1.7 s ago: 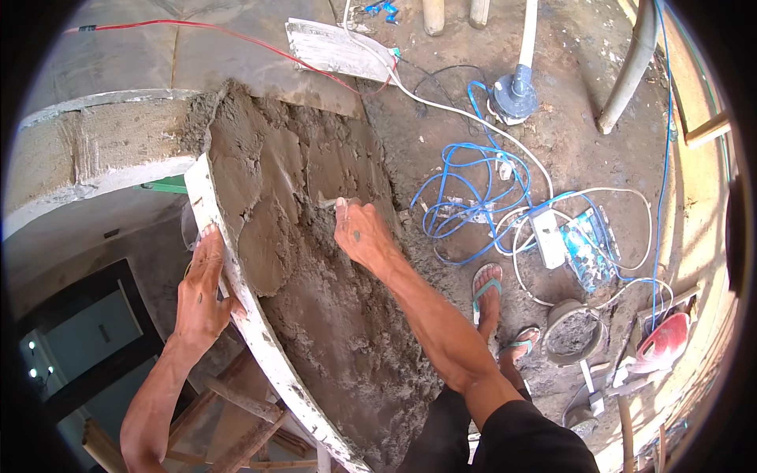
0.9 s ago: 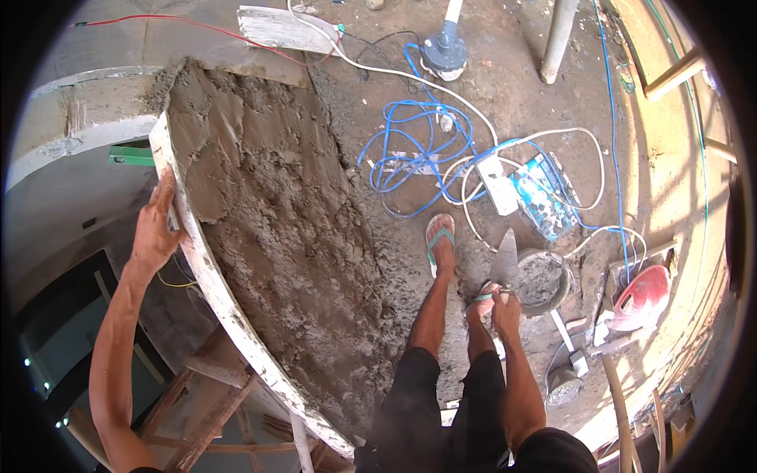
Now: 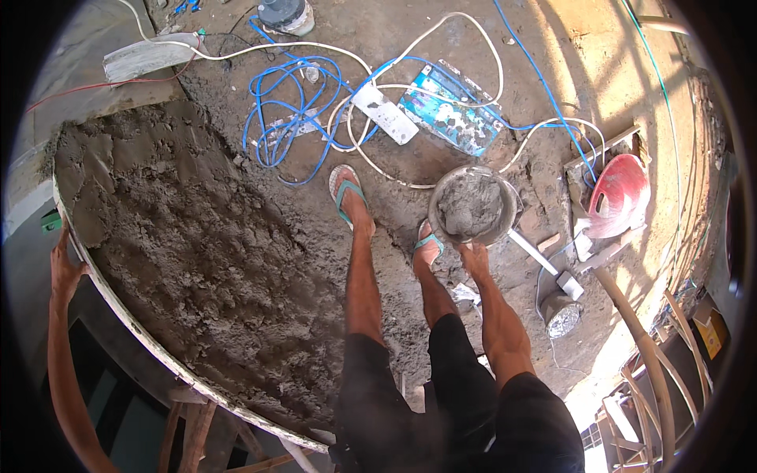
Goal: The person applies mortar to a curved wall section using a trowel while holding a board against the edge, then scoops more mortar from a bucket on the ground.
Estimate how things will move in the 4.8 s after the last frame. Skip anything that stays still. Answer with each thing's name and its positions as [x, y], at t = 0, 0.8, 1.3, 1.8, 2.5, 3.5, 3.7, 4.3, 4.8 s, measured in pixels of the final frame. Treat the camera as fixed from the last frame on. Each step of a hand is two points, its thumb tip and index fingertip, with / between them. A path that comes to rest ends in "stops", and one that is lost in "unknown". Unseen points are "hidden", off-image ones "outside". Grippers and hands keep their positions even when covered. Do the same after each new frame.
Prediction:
pointed metal trowel with pale handle: [470, 219] [336, 134] [202, 236] [139, 212] [171, 215] [205, 196] [201, 198] [316, 206] [500, 225]
left hand: [81, 268]/[66, 216] [92, 282]/[67, 231] [101, 279]/[74, 230] [101, 278]/[74, 227] [96, 276]/[73, 227] [94, 277]/[70, 227] [94, 273]/[72, 223] [93, 275]/[71, 225] [78, 281]/[64, 236]
right hand: [459, 246]/[465, 242] [308, 183]/[327, 161] [209, 263]/[220, 264] [149, 209]/[163, 232] [185, 220]/[207, 217] [209, 215]/[228, 215] [210, 219]/[225, 206] [313, 229]/[325, 223] [494, 256]/[503, 253]

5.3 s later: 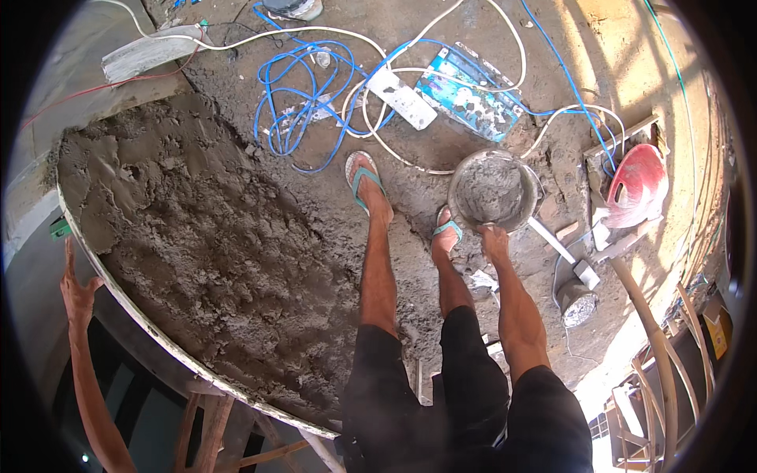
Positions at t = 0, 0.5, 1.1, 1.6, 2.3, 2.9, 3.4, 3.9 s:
pointed metal trowel with pale handle: [491, 206] [483, 178] [268, 176] [215, 305] [159, 324] [132, 289] [398, 243] [501, 197]
left hand: [100, 276]/[70, 238] [138, 320]/[93, 274] [146, 316]/[97, 268] unknown
right hand: [481, 229]/[485, 235] [485, 221]/[481, 218] [243, 246]/[265, 212] [239, 316]/[240, 329] [174, 333]/[197, 335] [142, 287]/[165, 291] [413, 285]/[423, 277] [500, 217]/[511, 219]

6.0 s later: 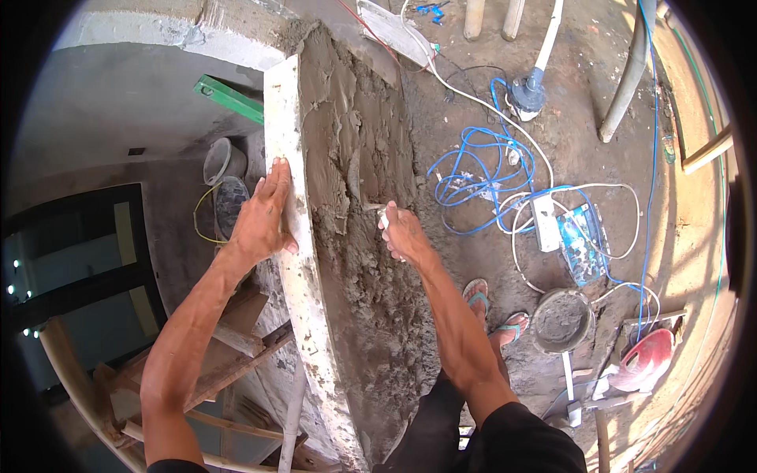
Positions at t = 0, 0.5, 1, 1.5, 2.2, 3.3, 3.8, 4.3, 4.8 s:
pointed metal trowel with pale handle: [358, 192] [350, 284] [566, 345] [554, 328] [557, 337] [433, 247] [391, 206] [375, 270] [575, 347]
left hand: [287, 244]/[284, 158] [285, 242]/[283, 157] [264, 230]/[277, 155] [281, 244]/[279, 154] [270, 233]/[279, 152] [273, 244]/[277, 160] [272, 245]/[278, 159] [276, 240]/[284, 156] [260, 227]/[272, 156]
right hand: [391, 202]/[384, 230] [376, 307]/[377, 311] [551, 359]/[555, 363] [543, 337]/[538, 347] [540, 356]/[543, 355] [433, 267]/[424, 275] [413, 211]/[404, 236] [404, 282]/[399, 305] [565, 362]/[568, 368]

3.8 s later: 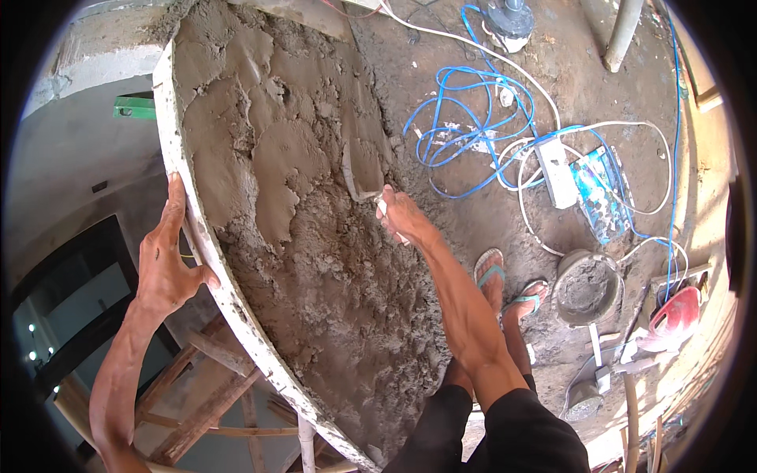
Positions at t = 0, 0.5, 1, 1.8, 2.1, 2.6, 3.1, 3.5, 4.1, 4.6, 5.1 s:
pointed metal trowel with pale handle: [358, 184] [346, 272] [602, 320] [576, 294] [576, 295] [597, 256] [423, 209] [424, 236] [383, 205] [366, 250] [551, 321]
left hand: [206, 276]/[177, 175] [211, 268]/[186, 168] [193, 255]/[177, 171] [195, 257]/[176, 168] [193, 267]/[170, 176] [202, 269]/[175, 170] [203, 273]/[180, 166] [206, 275]/[180, 172] [206, 277]/[181, 171] [203, 268]/[179, 167] [198, 258]/[179, 168]
right hand: [386, 186]/[382, 218] [383, 283]/[385, 307] [592, 339]/[595, 345] [568, 302]/[559, 318] [562, 312]/[561, 318] [575, 294]/[577, 278] [419, 255]/[429, 239] [429, 262]/[425, 267] [412, 208]/[411, 232] [384, 265]/[389, 286] [539, 349]/[542, 350]

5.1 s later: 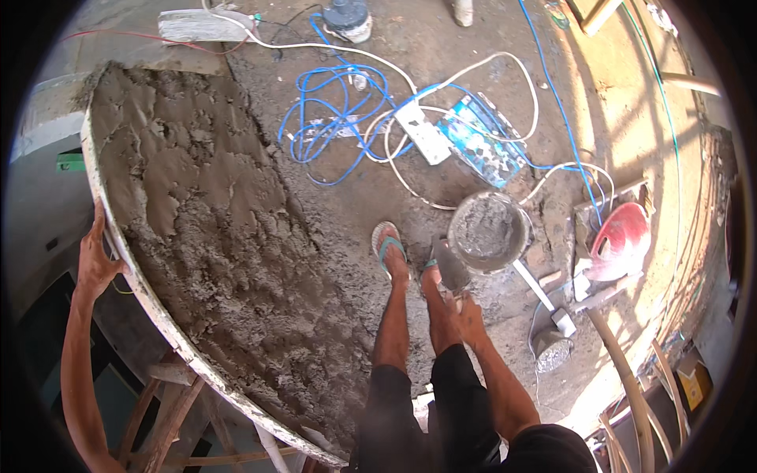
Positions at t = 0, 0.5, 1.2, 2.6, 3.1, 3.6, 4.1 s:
pointed metal trowel with pale handle: [451, 268] [491, 236] [479, 244] [274, 125] [262, 161] [269, 194] [249, 188]
left hand: [120, 272]/[98, 203] [119, 274]/[98, 206] [120, 277]/[97, 206] [133, 286]/[99, 222] [132, 285]/[100, 225] [131, 286]/[99, 217] [134, 287]/[99, 213]
right hand: [445, 298]/[456, 301] [484, 250]/[493, 258] [476, 276]/[476, 278] [283, 129]/[291, 138] [270, 158]/[275, 176] [288, 188]/[286, 208] [264, 189]/[263, 210]

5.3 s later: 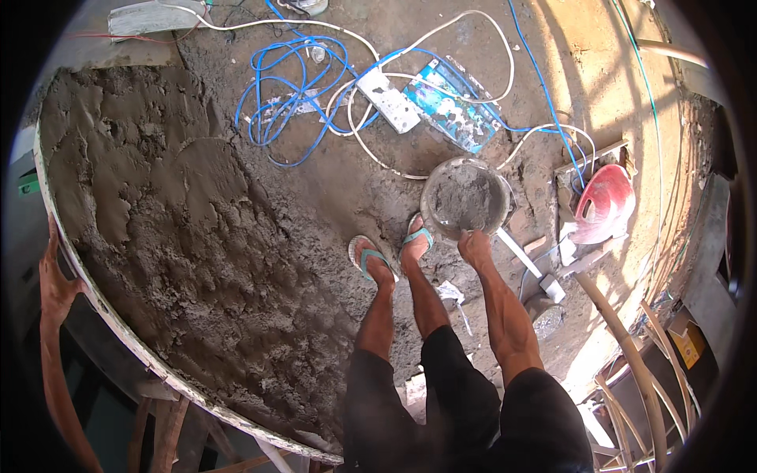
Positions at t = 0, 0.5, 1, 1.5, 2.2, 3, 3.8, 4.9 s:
pointed metal trowel with pale handle: [473, 216] [464, 208] [488, 195] [190, 339] [165, 261] [195, 378] [485, 207] [484, 198]
left hand: [91, 283]/[54, 213] [83, 281]/[55, 214] [124, 328]/[76, 259] [132, 323]/[80, 254] [135, 320]/[80, 256] [133, 319]/[80, 256] [109, 319]/[76, 260] [130, 312]/[85, 240]
right hand: [466, 231]/[474, 233] [463, 231]/[460, 245] [460, 243]/[461, 225] [223, 374]/[220, 347] [189, 255]/[201, 288] [222, 390]/[246, 390] [481, 231]/[487, 229] [477, 241]/[472, 236]

